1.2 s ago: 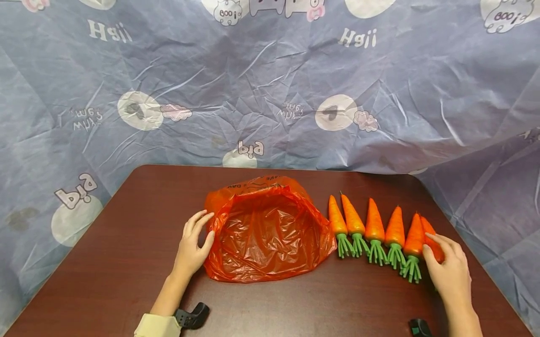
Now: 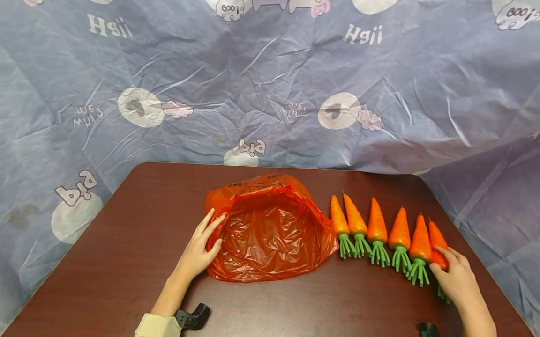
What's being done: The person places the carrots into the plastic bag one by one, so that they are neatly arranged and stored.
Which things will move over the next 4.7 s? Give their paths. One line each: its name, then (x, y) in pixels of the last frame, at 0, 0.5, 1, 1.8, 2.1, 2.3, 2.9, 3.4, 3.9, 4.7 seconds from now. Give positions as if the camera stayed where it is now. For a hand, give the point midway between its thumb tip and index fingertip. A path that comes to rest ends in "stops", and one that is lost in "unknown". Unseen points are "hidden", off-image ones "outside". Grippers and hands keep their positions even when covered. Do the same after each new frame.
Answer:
orange toy carrot: (439, 249) (444, 254) (446, 255) (441, 245) (434, 243) (424, 239) (397, 238) (376, 238) (362, 240) (339, 252)
right hand: (443, 253) (447, 256) (455, 254) (450, 247) (442, 245) (432, 242) (402, 240) (381, 244) (367, 249) (348, 260)

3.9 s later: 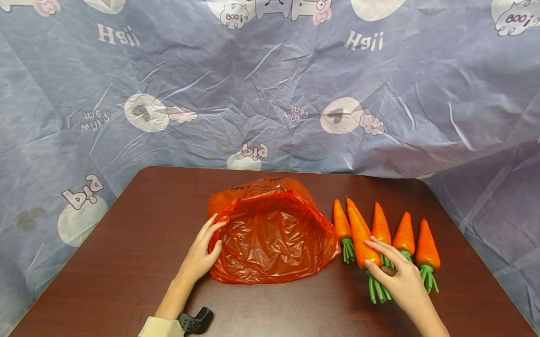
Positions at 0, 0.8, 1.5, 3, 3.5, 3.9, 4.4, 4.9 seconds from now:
orange toy carrot: (364, 243) (341, 255) (315, 259) (261, 241) (249, 239) (243, 238) (236, 239) (230, 240)
right hand: (370, 252) (350, 263) (324, 270) (267, 247) (254, 244) (245, 241) (236, 238) (231, 237)

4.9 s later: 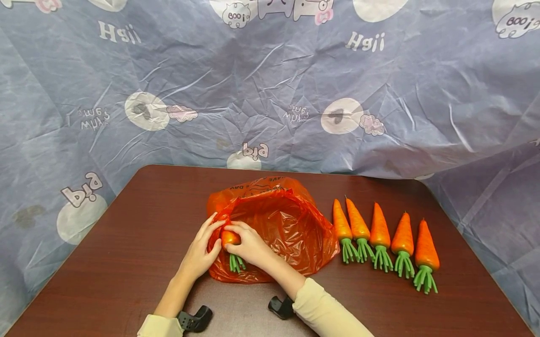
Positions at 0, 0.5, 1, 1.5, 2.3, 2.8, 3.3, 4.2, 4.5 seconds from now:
right hand: (231, 236) (229, 237) (227, 239) (228, 237) (246, 230) (260, 223) (274, 221) (309, 226) (326, 228)

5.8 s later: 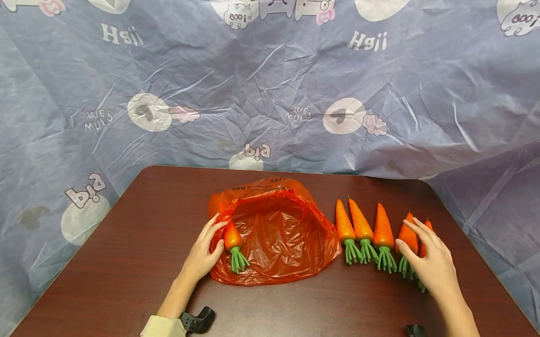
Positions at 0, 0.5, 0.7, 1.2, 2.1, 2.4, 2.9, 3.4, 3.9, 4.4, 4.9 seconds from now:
orange toy carrot: (427, 241) (427, 241) (427, 241) (430, 246) (436, 254) (437, 249) (426, 243) (399, 239) (378, 242) (353, 250) (330, 261)
right hand: (408, 230) (423, 236) (424, 240) (427, 247) (435, 253) (435, 250) (422, 243) (396, 244) (374, 250) (352, 261) (329, 273)

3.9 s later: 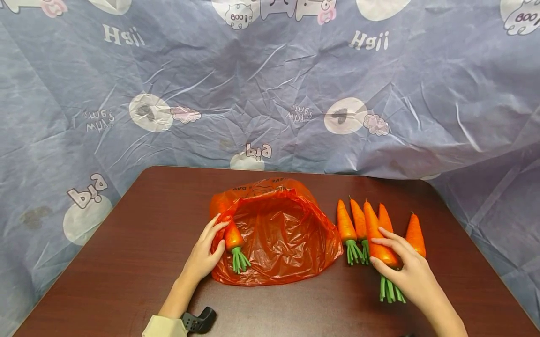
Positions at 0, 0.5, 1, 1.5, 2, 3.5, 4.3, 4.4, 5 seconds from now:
orange toy carrot: (380, 243) (355, 251) (331, 261) (312, 256) (288, 244) (248, 232) stops
right hand: (376, 250) (354, 261) (330, 273) (310, 269) (288, 257) (246, 237) (244, 241) (244, 239) (250, 230)

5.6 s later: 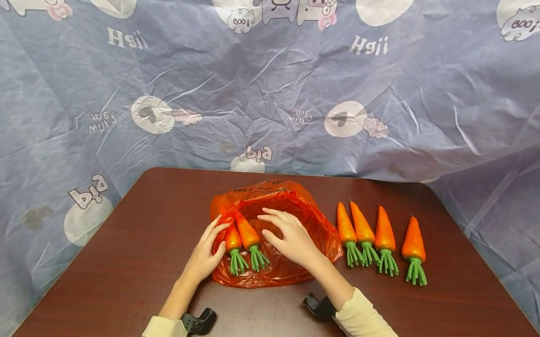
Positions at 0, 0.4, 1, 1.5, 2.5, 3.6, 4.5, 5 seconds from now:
orange toy carrot: (413, 245) (413, 245) (413, 245) (413, 245) (413, 245) (417, 247) (408, 238) (399, 235)
right hand: (266, 226) (288, 228) (312, 234) (347, 239) (401, 237) (415, 248) (406, 242) (397, 239)

